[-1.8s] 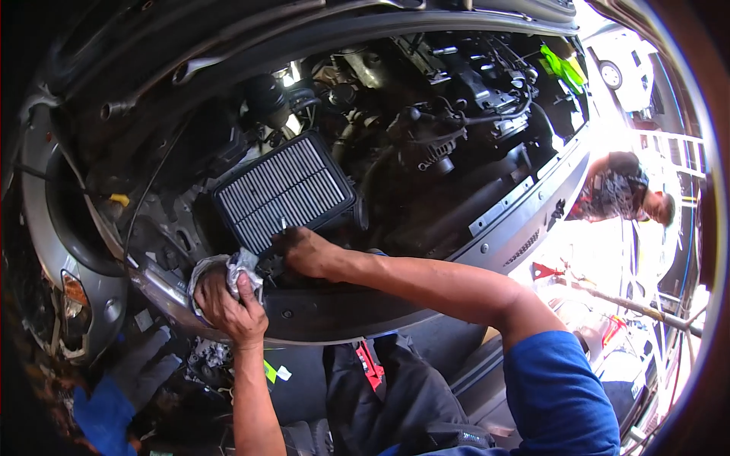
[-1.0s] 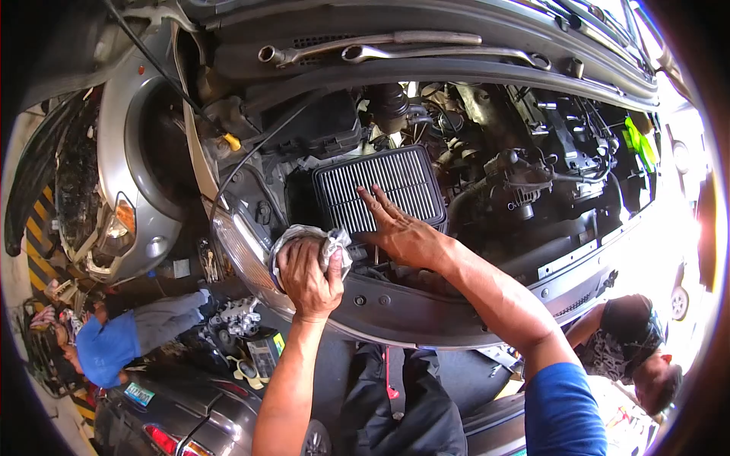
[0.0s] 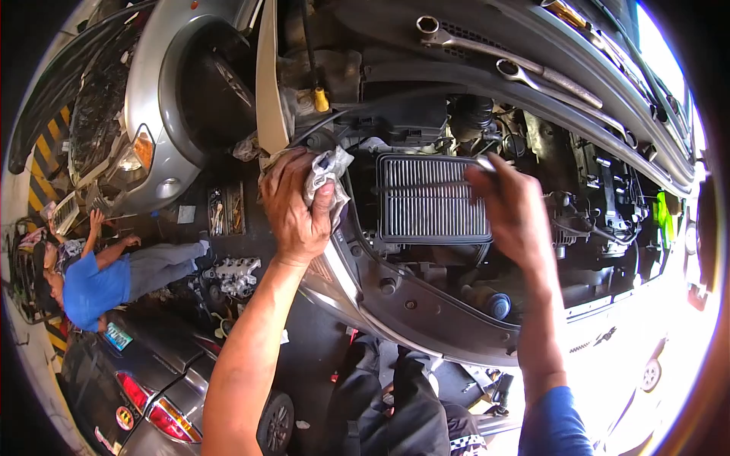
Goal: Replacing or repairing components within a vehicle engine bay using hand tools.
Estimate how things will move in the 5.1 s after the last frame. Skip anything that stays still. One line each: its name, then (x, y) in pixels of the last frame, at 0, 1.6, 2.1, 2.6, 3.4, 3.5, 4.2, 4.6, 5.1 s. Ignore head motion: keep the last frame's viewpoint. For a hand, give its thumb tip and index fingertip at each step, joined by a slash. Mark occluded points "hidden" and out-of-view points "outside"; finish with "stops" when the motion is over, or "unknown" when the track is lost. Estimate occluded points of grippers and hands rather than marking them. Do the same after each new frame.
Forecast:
T-handle socket wrench: (477, 169) (359, 171) (369, 172) (378, 170) (384, 141) (390, 142) (573, 170) (570, 164) (570, 170)
left hand: (335, 182)/(317, 157) (345, 179)/(325, 160) (346, 182)/(329, 161) (344, 181)/(326, 161) (331, 181)/(316, 160) (333, 181)/(317, 158) (317, 173)/(294, 155) (326, 167)/(296, 155) (334, 178)/(309, 169)
right hand: (472, 170)/(480, 177) (361, 176)/(355, 180) (391, 180)/(361, 164) (365, 174)/(353, 162) (397, 158)/(384, 143) (405, 163)/(395, 151) (577, 176)/(579, 167) (571, 181)/(576, 171) (569, 175)/(574, 180)

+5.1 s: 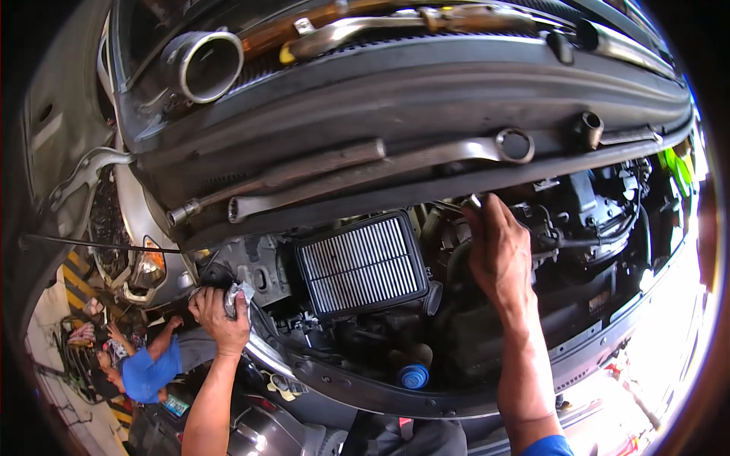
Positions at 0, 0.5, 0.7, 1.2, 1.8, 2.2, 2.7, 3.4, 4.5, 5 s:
dirty grey rag: (234, 299) (233, 300) (238, 301) (241, 295) (240, 291) (239, 290) (240, 293) (360, 382) stops
T-handle socket wrench: (470, 204) (445, 223) (425, 217) (388, 206) (376, 200) (368, 196) (346, 219) (344, 208) (366, 187) (386, 169)
left hand: (242, 293)/(226, 289) (244, 299)/(228, 293) (246, 300)/(232, 296) (248, 294)/(235, 290) (247, 291)/(234, 289) (246, 289)/(233, 288) (247, 290)/(234, 288) (383, 403)/(374, 372) (381, 206)/(382, 196) (398, 218)/(401, 198)
right hand: (468, 213)/(481, 213) (447, 228)/(447, 210) (442, 232)/(444, 221) (401, 211)/(394, 194) (365, 203)/(363, 178) (374, 198)/(369, 171) (336, 223)/(346, 205) (339, 219)/(343, 203) (360, 212)/(355, 183) (355, 214)/(354, 176)

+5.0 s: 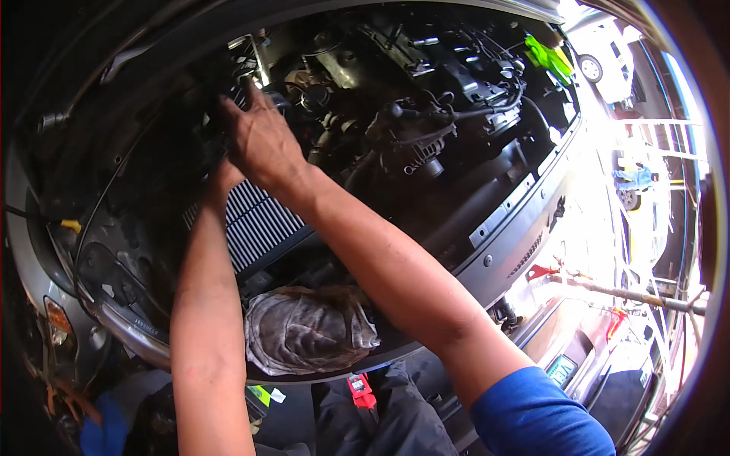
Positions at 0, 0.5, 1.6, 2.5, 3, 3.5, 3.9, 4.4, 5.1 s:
T-handle socket wrench: (253, 80) (243, 78) (258, 124) (273, 118) (252, 122) (250, 122) (265, 121) stops
left hand: (273, 157)/(272, 139) (256, 183)/(265, 163) (272, 126)/(266, 133) (279, 125)/(269, 129) (269, 125)/(250, 124) (269, 128)/(254, 112) (279, 127)/(259, 117) (280, 131)/(266, 126) unknown
right hand: (226, 138)/(221, 96) (230, 135)/(210, 110) (249, 113)/(236, 95) (257, 100)/(254, 85) (247, 104)/(242, 84) (239, 104)/(228, 90) (254, 107)/(244, 94) (257, 106)/(245, 96) (272, 109)/(253, 98)

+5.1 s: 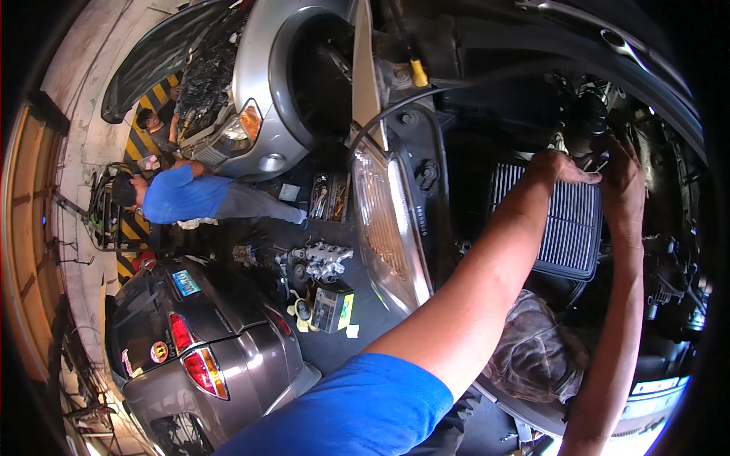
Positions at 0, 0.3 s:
T-handle socket wrench: (605, 157) (591, 139)
right hand: (614, 156)/(605, 132) (598, 135)/(596, 105)

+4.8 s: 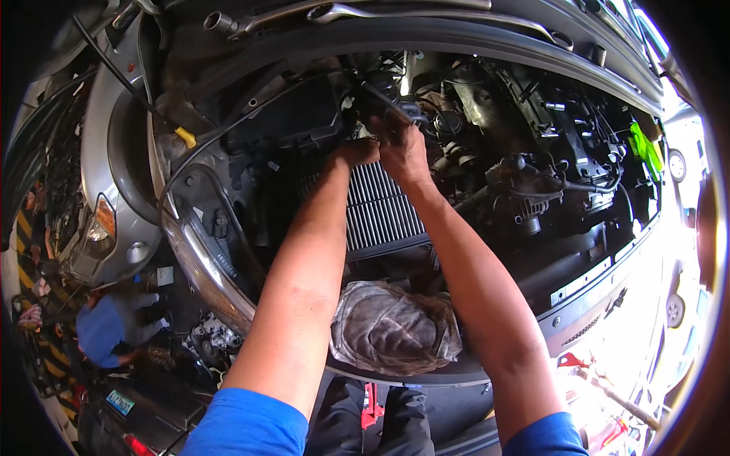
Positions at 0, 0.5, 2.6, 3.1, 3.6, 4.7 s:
T-handle socket wrench: (388, 104) (410, 117) (434, 127) (433, 127) (428, 119) (435, 131)
left hand: (365, 139)/(370, 129) (390, 159)/(393, 149) unknown
right hand: (383, 125)/(387, 116) (400, 131)/(403, 133) (419, 141)/(419, 133) (422, 143)/(419, 135) (420, 143)/(422, 130) (420, 151)/(420, 139)

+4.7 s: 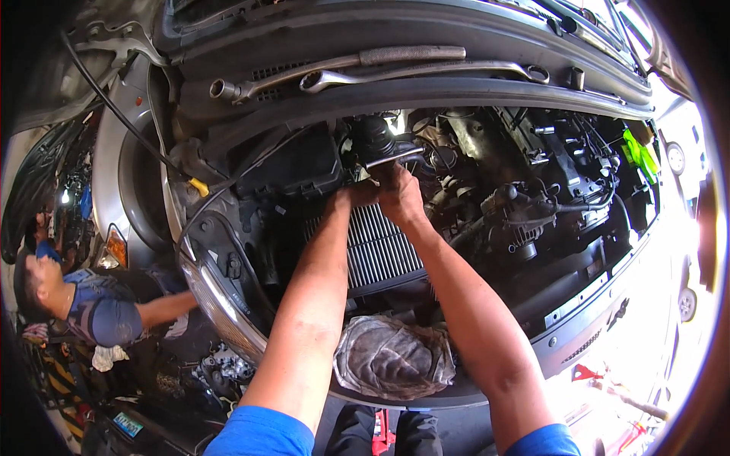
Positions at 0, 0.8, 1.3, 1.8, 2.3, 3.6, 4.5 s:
T-handle socket wrench: (394, 157) (378, 157) (384, 156) (388, 147) (382, 147) (386, 151) (387, 151)

